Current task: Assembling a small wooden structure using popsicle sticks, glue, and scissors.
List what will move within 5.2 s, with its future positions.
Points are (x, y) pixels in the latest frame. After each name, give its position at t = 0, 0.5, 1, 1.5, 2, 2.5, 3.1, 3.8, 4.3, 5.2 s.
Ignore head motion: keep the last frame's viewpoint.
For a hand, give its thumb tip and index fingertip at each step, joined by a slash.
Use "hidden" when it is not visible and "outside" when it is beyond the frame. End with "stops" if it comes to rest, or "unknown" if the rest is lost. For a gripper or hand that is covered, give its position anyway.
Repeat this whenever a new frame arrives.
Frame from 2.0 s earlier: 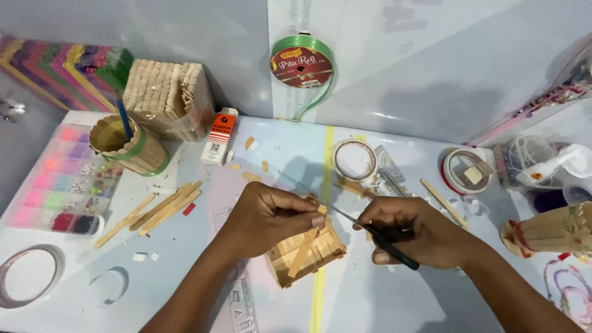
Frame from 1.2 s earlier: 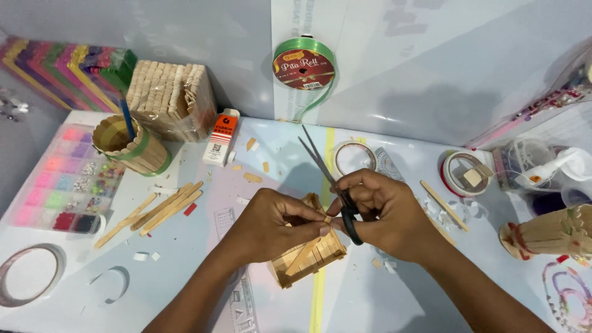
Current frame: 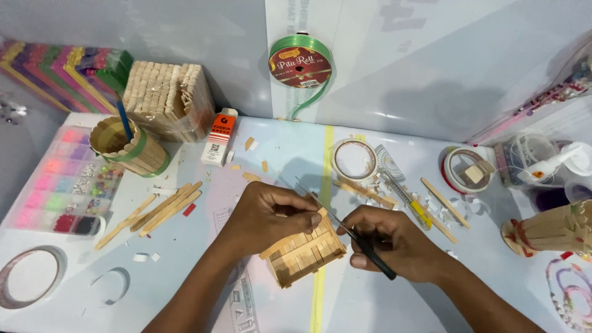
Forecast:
black-handled scissors: (352, 234) (348, 233) (346, 230) (353, 223) (379, 220) (376, 220) (371, 218) stops
trimmed popsicle stick: (291, 235) (290, 234) (290, 233) (292, 232) (289, 204) (295, 203) (290, 191) (274, 209) stops
left hand: (319, 220)/(320, 209) (319, 219)/(319, 206) (319, 216)/(319, 205) (317, 214)/(319, 204) (297, 180)/(296, 169) (303, 179)/(300, 172) (297, 176)/(289, 170) (269, 191)/(273, 182) (275, 211)/(275, 204) (277, 211)/(276, 205)
right hand: (349, 258)/(339, 238) (345, 256)/(336, 236) (342, 257)/(333, 231) (348, 246)/(341, 224) (394, 245)/(394, 235) (333, 223)/(339, 220) (303, 192)/(295, 199) (294, 214)/(290, 217) (287, 221)/(286, 225) (288, 222)/(286, 226)

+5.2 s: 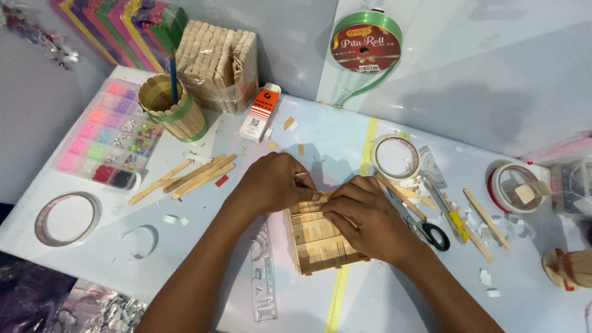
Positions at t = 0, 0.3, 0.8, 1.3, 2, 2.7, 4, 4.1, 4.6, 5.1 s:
trimmed popsicle stick: (314, 200) (314, 202) (312, 202) (316, 207) (329, 206) (328, 204) (328, 198) (324, 198) (311, 177) (313, 206)
left hand: (316, 199)/(314, 193) (316, 198)/(313, 192) (317, 199)/(314, 192) (309, 215)/(303, 214) (313, 210)/(309, 209) (315, 208)/(310, 205) (327, 182)/(322, 186) (325, 157)/(323, 192) (280, 136)/(359, 139) (301, 172)/(312, 169)
right hand: (326, 212)/(324, 216) (327, 216)/(325, 219) (323, 213)/(320, 216) (324, 212)/(322, 213) (362, 201)/(354, 204) (360, 200)/(354, 203) (350, 201)/(344, 200) (350, 194)/(340, 191) (339, 192)/(329, 188) (339, 204)/(328, 204)

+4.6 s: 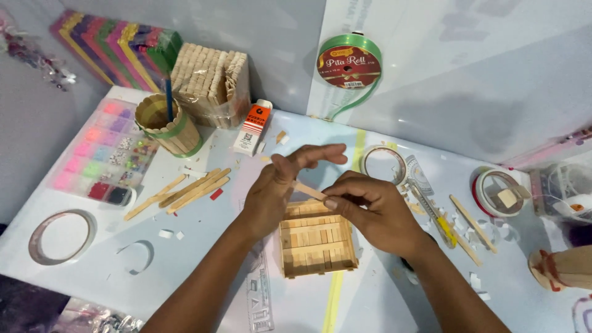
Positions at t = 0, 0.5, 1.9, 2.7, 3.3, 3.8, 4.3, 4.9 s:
trimmed popsicle stick: (302, 187) (305, 214) (314, 213) stops
left hand: (270, 149)/(345, 149) (292, 182)/(302, 179) (301, 216)/(295, 223) (301, 216)/(297, 221) (297, 214)/(301, 219) (297, 212)/(286, 224) (298, 216)/(298, 220) (303, 212)/(300, 219)
right hand: (329, 201)/(319, 197) (330, 212)/(319, 212) (334, 213)/(322, 206) (346, 204)/(333, 203) (348, 203)/(332, 202) (343, 202)/(330, 202) (345, 202)/(333, 203) (346, 205)/(339, 202)

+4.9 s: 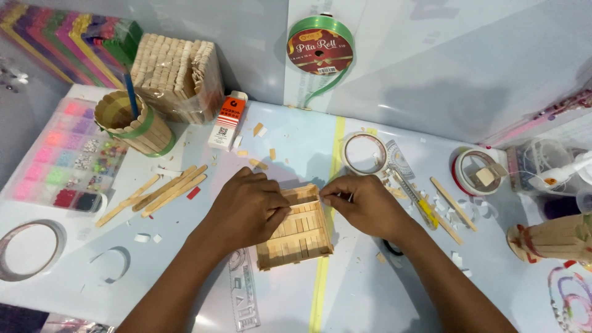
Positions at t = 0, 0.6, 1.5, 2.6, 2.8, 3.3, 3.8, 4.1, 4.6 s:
trimmed popsicle stick: (292, 205) (298, 206) (287, 228) (318, 241) (322, 224) (318, 198) (318, 201) stops
square popsicle-stick box: (292, 229) (292, 229) (304, 233) (335, 240) (337, 217) (347, 196) (353, 197) stops
left hand: (284, 206)/(281, 213) (292, 206)/(290, 210) (293, 207)/(298, 161) (306, 211)/(317, 190) (302, 202)/(308, 177) (306, 208)/(315, 178) (309, 201)/(320, 180) stops
right hand: (327, 196)/(320, 193) (326, 202)/(318, 200) (324, 202)/(326, 204) (330, 195)/(325, 198) (338, 193)/(340, 192) (320, 196)/(325, 207) (316, 200)/(316, 197) stops

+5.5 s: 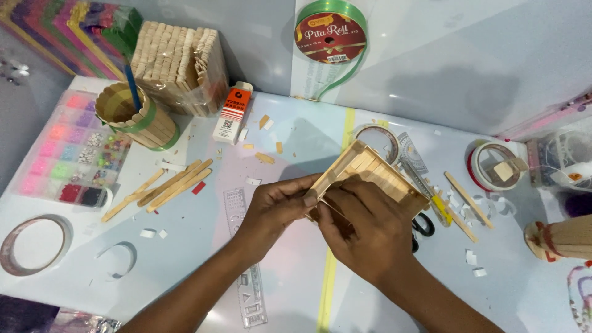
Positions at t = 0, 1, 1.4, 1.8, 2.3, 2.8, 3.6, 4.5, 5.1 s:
trimmed popsicle stick: (333, 208) (327, 198) (331, 204) (327, 194) (325, 186) (323, 186) (317, 177) (322, 183) (325, 185)
square popsicle-stick box: (366, 191) (367, 192) (366, 191) (360, 184) (355, 183) (352, 183) (324, 154) (335, 160) (337, 159)
left hand: (317, 197)/(332, 175) (320, 199)/(334, 176) (316, 200)/(330, 174) (311, 192)/(322, 170) (318, 195)/(321, 169) (323, 201)/(321, 167) (285, 172)/(278, 143) (297, 183)/(288, 147) (307, 192)/(294, 151)
right hand: (324, 198)/(327, 194) (329, 196)/(327, 200) (328, 202)/(328, 197) (337, 199)/(335, 202) (331, 197)/(334, 208) (331, 197)/(328, 204) (351, 191)/(345, 164) (346, 196)/(341, 174) (350, 199)/(344, 170)

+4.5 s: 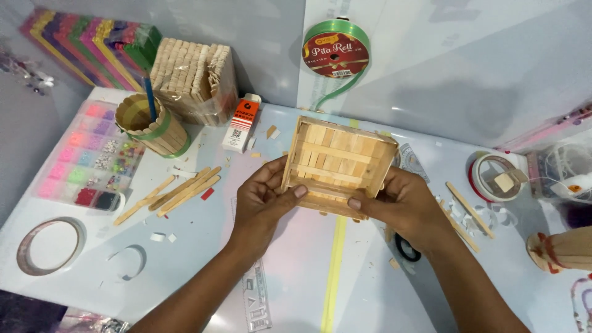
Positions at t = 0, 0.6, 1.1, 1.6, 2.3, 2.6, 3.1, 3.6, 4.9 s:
black-handled scissors: (404, 242) (404, 242) (404, 242) (404, 242) (404, 242) (404, 242) (404, 242) (404, 242) (401, 212)
trimmed popsicle stick: (327, 190) (329, 192) hidden hidden hidden hidden (316, 184) (302, 193) hidden
square popsicle-stick box: (339, 168) (341, 167) (345, 176) (343, 181) (329, 171) (334, 172) (321, 169) (319, 180) (321, 209)
left hand: (302, 190)/(294, 156) (312, 198)/(300, 159) (313, 206)/(302, 164) (316, 210)/(303, 166) (317, 199)/(302, 167) (321, 202)/(307, 171) (308, 186)/(295, 159) (297, 183)/(283, 147) (304, 193)/(307, 166)
right hand: (349, 203)/(345, 182) (353, 206)/(347, 178) (359, 206)/(362, 169) (356, 209)/(362, 169) (323, 200)/(324, 200) (324, 198)/(327, 202) (374, 172)/(371, 174) (363, 182)/(352, 163) (396, 234)/(391, 219)

